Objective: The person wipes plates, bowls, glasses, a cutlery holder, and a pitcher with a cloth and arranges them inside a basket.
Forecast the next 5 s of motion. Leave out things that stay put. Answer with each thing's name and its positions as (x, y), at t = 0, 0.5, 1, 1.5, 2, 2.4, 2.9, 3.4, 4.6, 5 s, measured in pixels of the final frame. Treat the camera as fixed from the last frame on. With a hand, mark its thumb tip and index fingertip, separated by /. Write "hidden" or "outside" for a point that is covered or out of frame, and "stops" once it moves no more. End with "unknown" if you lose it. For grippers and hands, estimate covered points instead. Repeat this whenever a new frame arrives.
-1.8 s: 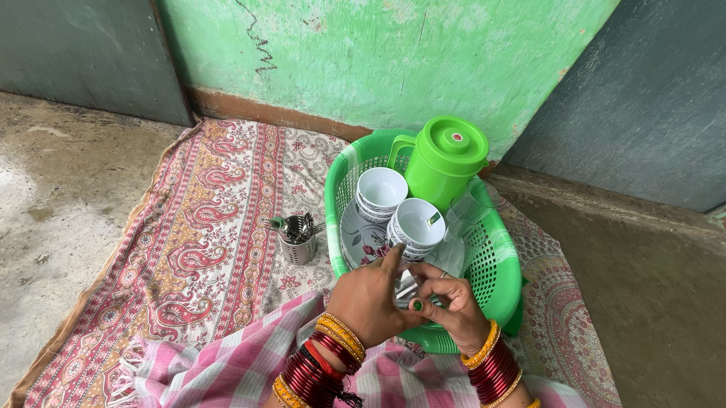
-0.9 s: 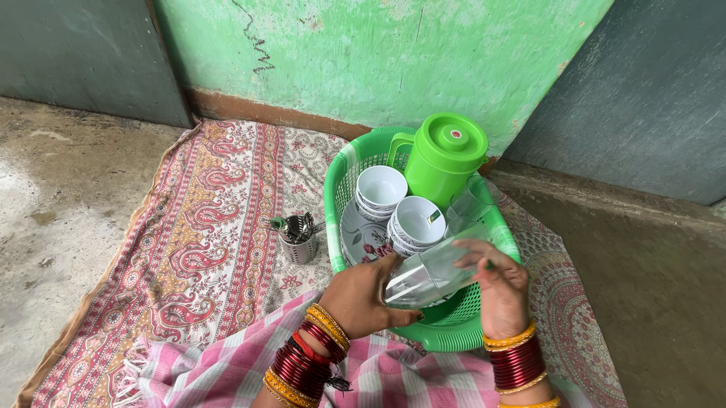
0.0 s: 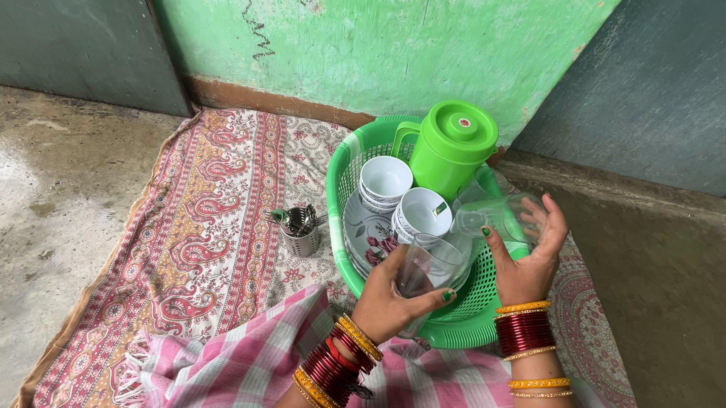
clear drinking glass: (501, 220) (499, 220) (502, 220) (502, 220) (500, 219) (504, 220) (505, 223) (479, 233) (475, 212) (475, 212)
clear drinking glass: (427, 275) (423, 269) (424, 269) (425, 268) (426, 267) (426, 267) (426, 267) (425, 267) (423, 265) (421, 255)
left hand: (447, 295)/(433, 255) (443, 289)/(427, 258) (444, 292)/(428, 255) (444, 289)/(425, 246) (446, 289)/(426, 245) (446, 289)/(426, 246) (445, 291)/(423, 248) (444, 290)/(425, 249) (443, 288)/(423, 250) (441, 283)/(410, 238)
right hand: (482, 229)/(547, 197) (483, 229)/(548, 196) (478, 232)/(541, 199) (479, 232)/(538, 197) (479, 232)/(531, 193) (485, 231)/(537, 193) (494, 231)/(550, 196) (469, 236)/(514, 199) (483, 230)/(537, 208) (442, 265)/(452, 225)

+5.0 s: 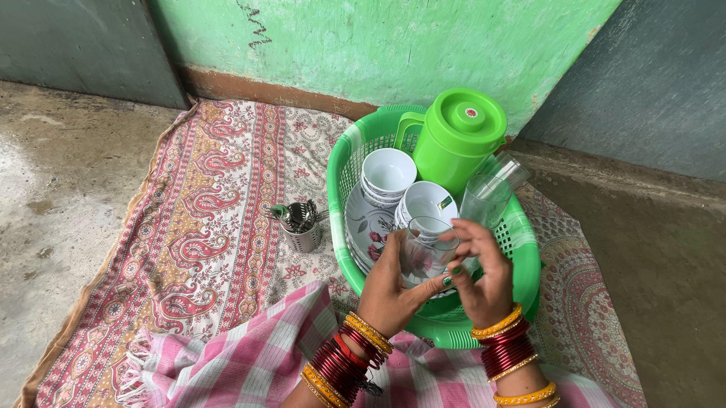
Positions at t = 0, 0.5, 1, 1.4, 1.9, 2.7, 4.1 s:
clear drinking glass: (427, 249) (420, 247) (416, 245) (417, 243) (419, 243) (431, 260) (602, 218)
left hand: (448, 279)/(415, 231) (444, 271)/(415, 233) (442, 264)/(410, 228) (444, 266)/(413, 229) (446, 267)/(415, 231) (453, 281)/(413, 239) (505, 267)/(484, 203)
right hand: (450, 260)/(459, 218) (490, 228)/(526, 196) (487, 230)/(522, 203) (486, 229)/(521, 212) (498, 210)/(524, 193) (444, 280)/(442, 242) (637, 240)/(629, 237)

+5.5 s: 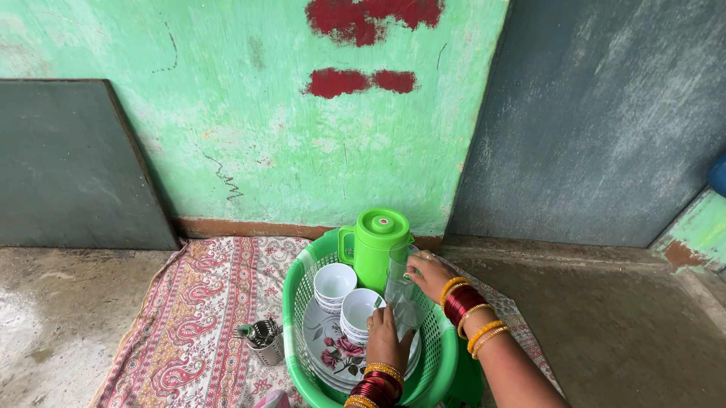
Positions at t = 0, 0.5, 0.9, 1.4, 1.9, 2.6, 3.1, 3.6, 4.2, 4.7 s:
perforated steel cutlery holder: (267, 346) (267, 346) (267, 346) (267, 346) (267, 346) (267, 346) (267, 346) (262, 335) (268, 329) (270, 329)
left hand: (410, 334)/(389, 302) (407, 340)/(384, 307) (393, 353)/(374, 326) (384, 356)/(363, 332) (383, 356)/(360, 333) (382, 353)/(359, 329) (378, 352)/(359, 329) (258, 332)/(242, 322) (281, 337)/(241, 324) (281, 338)/(258, 329)
right hand: (412, 276)/(415, 272) (413, 288)/(419, 246) (430, 321)/(427, 288) (401, 316)/(402, 276) (401, 324)/(405, 273) (391, 357)/(408, 324) (383, 367)/(396, 366) (389, 368)/(396, 369) (389, 368)/(397, 371) (389, 371)/(398, 376)

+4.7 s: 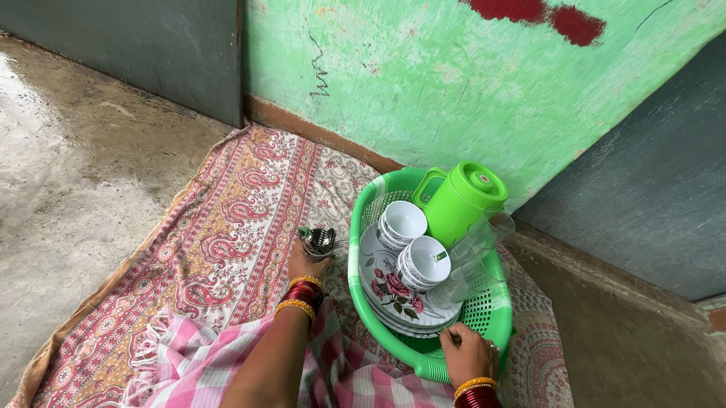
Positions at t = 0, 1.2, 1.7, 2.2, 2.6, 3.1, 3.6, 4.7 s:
perforated steel cutlery holder: (319, 248) (418, 322) (421, 327) (443, 332) (445, 340) (389, 296) (385, 279) (382, 291)
bunch of steel cutlery: (319, 238) (462, 346) (470, 353) (565, 398) (528, 352) outside (500, 404) (494, 398)
green plastic basket: (430, 274) (430, 274) (430, 274) (430, 274) (430, 274) (430, 274) (430, 274) (429, 252)
left hand: (331, 261)/(310, 243) (434, 350)/(408, 294) (444, 356)/(427, 306) (457, 373)/(439, 310) (463, 387)/(448, 323) (409, 321)/(374, 279) (404, 298)/(374, 260) (398, 312)/(376, 270)
right hand: (442, 333)/(448, 340) (421, 345)/(436, 287) (430, 319)/(436, 295) (512, 306)/(500, 303) (569, 310)/(546, 311) (508, 340)/(501, 359) (465, 341)/(471, 351) (440, 344)/(454, 331)

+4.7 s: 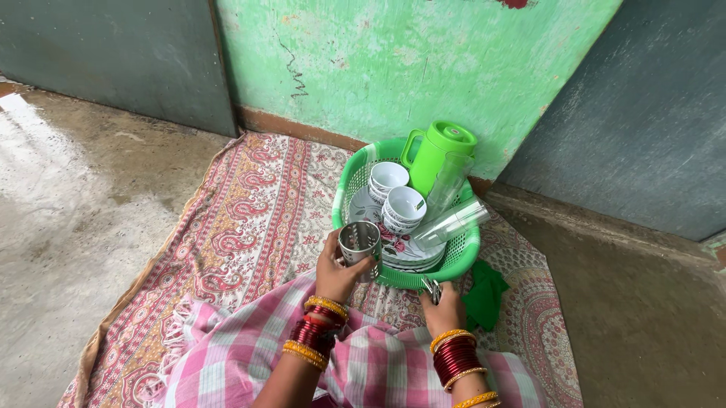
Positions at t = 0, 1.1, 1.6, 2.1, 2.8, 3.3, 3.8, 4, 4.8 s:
clear drinking glass: (454, 223) (454, 223) (454, 223) (454, 223) (454, 223) (454, 223) (454, 223) (454, 223) (432, 213)
perforated steel cutlery holder: (361, 247) (391, 266) (492, 307) (493, 308) (477, 304) (482, 308) (506, 311) (505, 301) (387, 224)
bunch of steel cutlery: (432, 291) (407, 328) (473, 316) (524, 306) (502, 305) (494, 315) stops
green cloth: (485, 295) (485, 295) (485, 295) (507, 301) (535, 320) (534, 306) (544, 298) (525, 285) (525, 285)
left hand: (373, 259)/(351, 227) (401, 283)/(385, 243) (496, 330)/(491, 283) (502, 332)/(493, 290) (485, 326)/(473, 282) (493, 331)/(477, 285) (511, 338)/(504, 287) (509, 333)/(504, 277) (403, 234)/(375, 211)
right hand: (422, 292)/(434, 279) (408, 343)/(410, 327) (487, 304)/(491, 304) (514, 316)/(521, 318) (498, 316)/(503, 299) (536, 321)/(544, 306) (530, 290)/(549, 276) (486, 239)/(505, 219) (449, 218)/(449, 215)

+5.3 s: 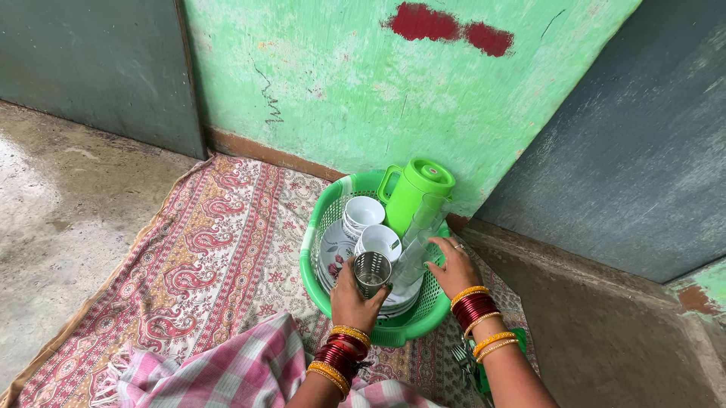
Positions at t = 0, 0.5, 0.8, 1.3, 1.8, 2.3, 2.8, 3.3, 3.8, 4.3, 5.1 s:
perforated steel cutlery holder: (371, 273) (372, 275) (376, 280) (397, 286) (439, 293) (430, 320) (410, 323) (411, 338) (420, 384) (417, 374) (394, 351)
green cloth: (513, 346) (513, 346) (519, 365) (551, 368) outside outside outside outside hidden hidden hidden
left hand: (387, 287)/(355, 257) (388, 290)/(357, 258) (393, 294)/(366, 262) (409, 301)/(387, 266) (452, 303)/(430, 270) (426, 302)/(422, 277) (415, 308)/(399, 285) (440, 374)/(416, 300) outside/(444, 354) (402, 391)/(444, 346) (375, 306)/(385, 301)
right hand: (429, 266)/(430, 241) (518, 306)/(531, 290) (506, 399)/(520, 370) (527, 355)/(528, 353) (506, 314)/(506, 282) (462, 291)/(448, 286) (449, 308)/(450, 297) (431, 329)/(430, 315) outside/(394, 376) (399, 392)/(388, 362) (371, 397)/(382, 340)

